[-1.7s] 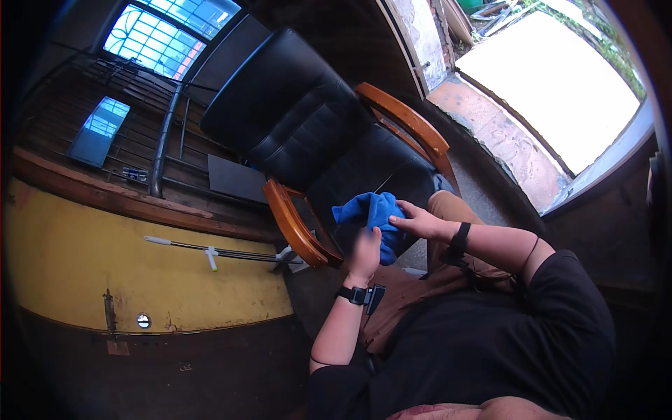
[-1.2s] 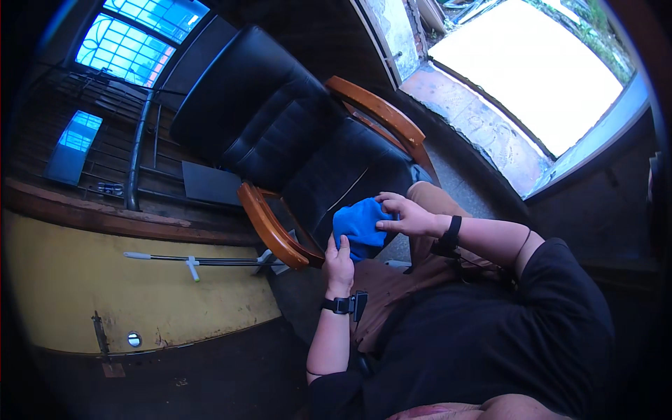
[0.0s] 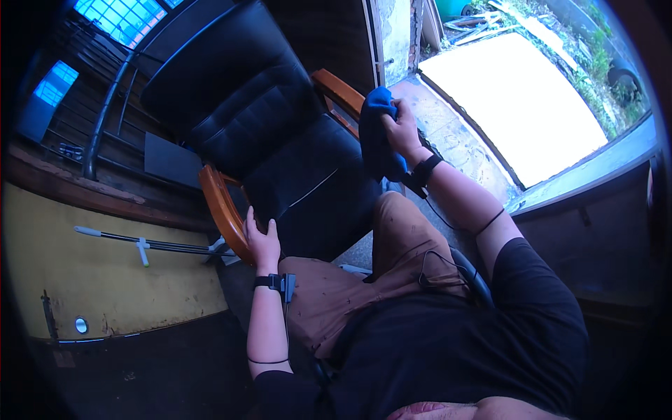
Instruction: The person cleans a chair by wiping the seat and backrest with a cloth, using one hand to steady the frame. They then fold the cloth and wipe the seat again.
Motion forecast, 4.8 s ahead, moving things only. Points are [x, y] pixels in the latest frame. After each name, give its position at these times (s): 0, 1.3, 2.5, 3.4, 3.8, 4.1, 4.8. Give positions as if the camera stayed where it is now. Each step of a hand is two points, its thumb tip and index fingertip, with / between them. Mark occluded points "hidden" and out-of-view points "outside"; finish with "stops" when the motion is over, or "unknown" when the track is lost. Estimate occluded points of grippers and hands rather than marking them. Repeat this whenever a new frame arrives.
blue cloth: [378, 131] [370, 116] [366, 125] [324, 69] [328, 73] [388, 106] [402, 145]
left hand: [272, 220]/[251, 207] [238, 229]/[224, 218] stops
right hand: [384, 112]/[390, 106] [368, 116]/[367, 98] [362, 96]/[373, 103] [325, 86]/[319, 73] [318, 80]/[319, 73] [370, 88]/[377, 101] [402, 128]/[395, 137]

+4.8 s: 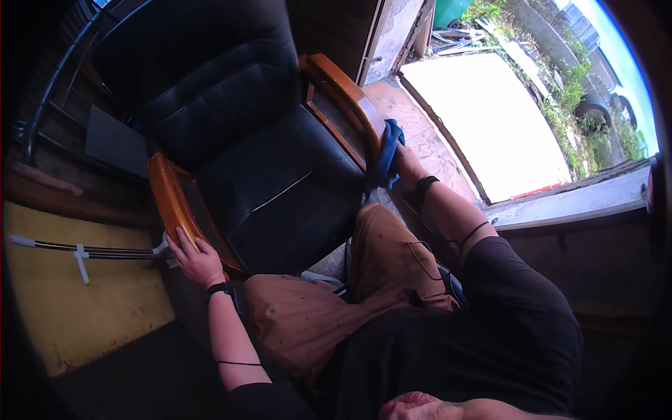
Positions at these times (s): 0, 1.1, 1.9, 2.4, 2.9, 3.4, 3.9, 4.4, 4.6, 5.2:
blue cloth: [387, 152] [372, 129] [329, 203] [326, 223] [336, 159] [349, 163] [338, 188] [321, 215] [338, 197] [316, 227]
black leather chair with wooden armrests: [250, 142] [250, 142] [250, 142] [250, 142] [243, 154] stops
right hand: [391, 135]/[380, 142] [371, 141]/[372, 122] [328, 239]/[324, 237] [310, 254]/[309, 252] [352, 144]/[349, 132] [356, 123]/[355, 113] [317, 225]/[317, 218] [300, 252]/[309, 250] [327, 234]/[331, 229] [281, 275]/[281, 273]

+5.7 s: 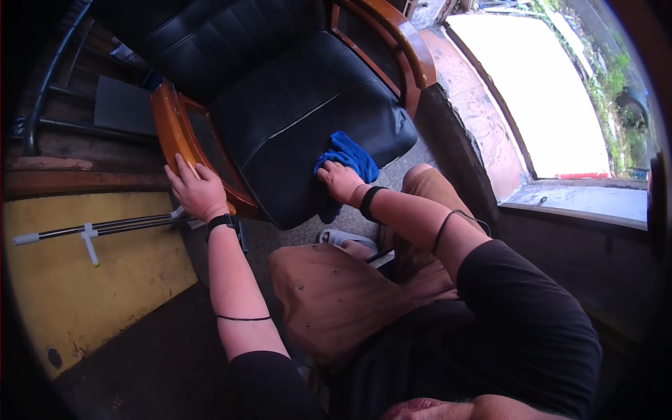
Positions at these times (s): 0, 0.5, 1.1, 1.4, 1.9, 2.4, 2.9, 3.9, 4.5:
blue cloth: [346, 163] [396, 130] [397, 142] stops
right hand: [330, 184]/[323, 176] [382, 158]/[376, 139] [390, 151]/[378, 140] [387, 162]/[377, 140] stops

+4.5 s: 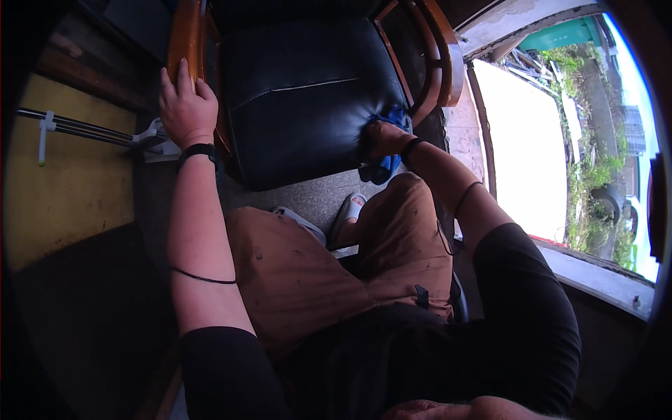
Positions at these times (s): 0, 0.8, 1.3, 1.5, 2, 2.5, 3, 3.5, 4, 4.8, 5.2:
blue cloth: [385, 144] [386, 143] [375, 143] [373, 139] [361, 140] [287, 180] [286, 169] [373, 160] [316, 124] [312, 139] [440, 35]
right hand: [372, 155]/[368, 133] [372, 152]/[366, 135] [355, 147]/[348, 138] [349, 153]/[341, 150] [321, 169]/[319, 169] [300, 178]/[298, 179] [274, 181]/[270, 181] [369, 116]/[364, 116] [303, 149]/[299, 125] [325, 146]/[316, 137] [467, 46]/[467, 37]

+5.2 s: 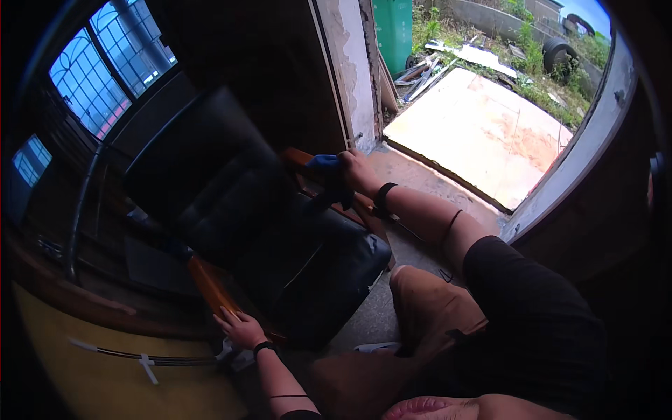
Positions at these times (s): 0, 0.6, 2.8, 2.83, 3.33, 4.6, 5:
blue cloth: [329, 178] [335, 178] [333, 178] [333, 178] [314, 223] [320, 297] [323, 302]
right hand: [347, 166]/[342, 159] [346, 175]/[345, 164] [343, 174]/[342, 165] [343, 174]/[342, 165] [321, 236]/[315, 235] [316, 333]/[307, 334] [330, 343]/[327, 344]

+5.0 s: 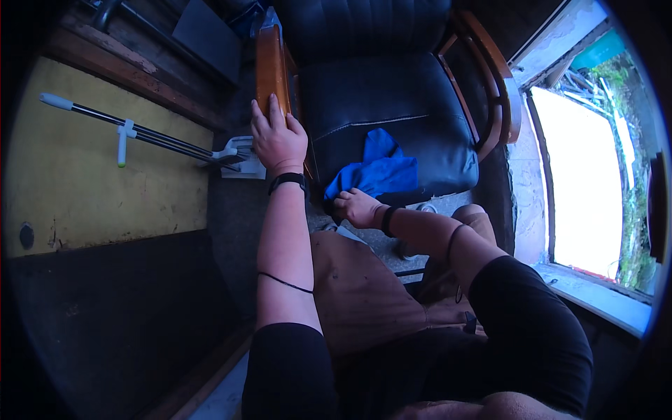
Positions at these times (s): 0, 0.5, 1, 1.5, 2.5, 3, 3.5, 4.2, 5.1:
blue cloth: [376, 170] [388, 168] [395, 166] [390, 167] [369, 160] [409, 148] [365, 139] stops
right hand: [348, 216]/[343, 215] [367, 215]/[361, 215] [379, 208]/[370, 211] [355, 192]/[340, 185] [331, 159]/[320, 151] [399, 128]/[390, 118] [326, 146]/[317, 137] [331, 144]/[321, 136] [327, 145]/[316, 141]

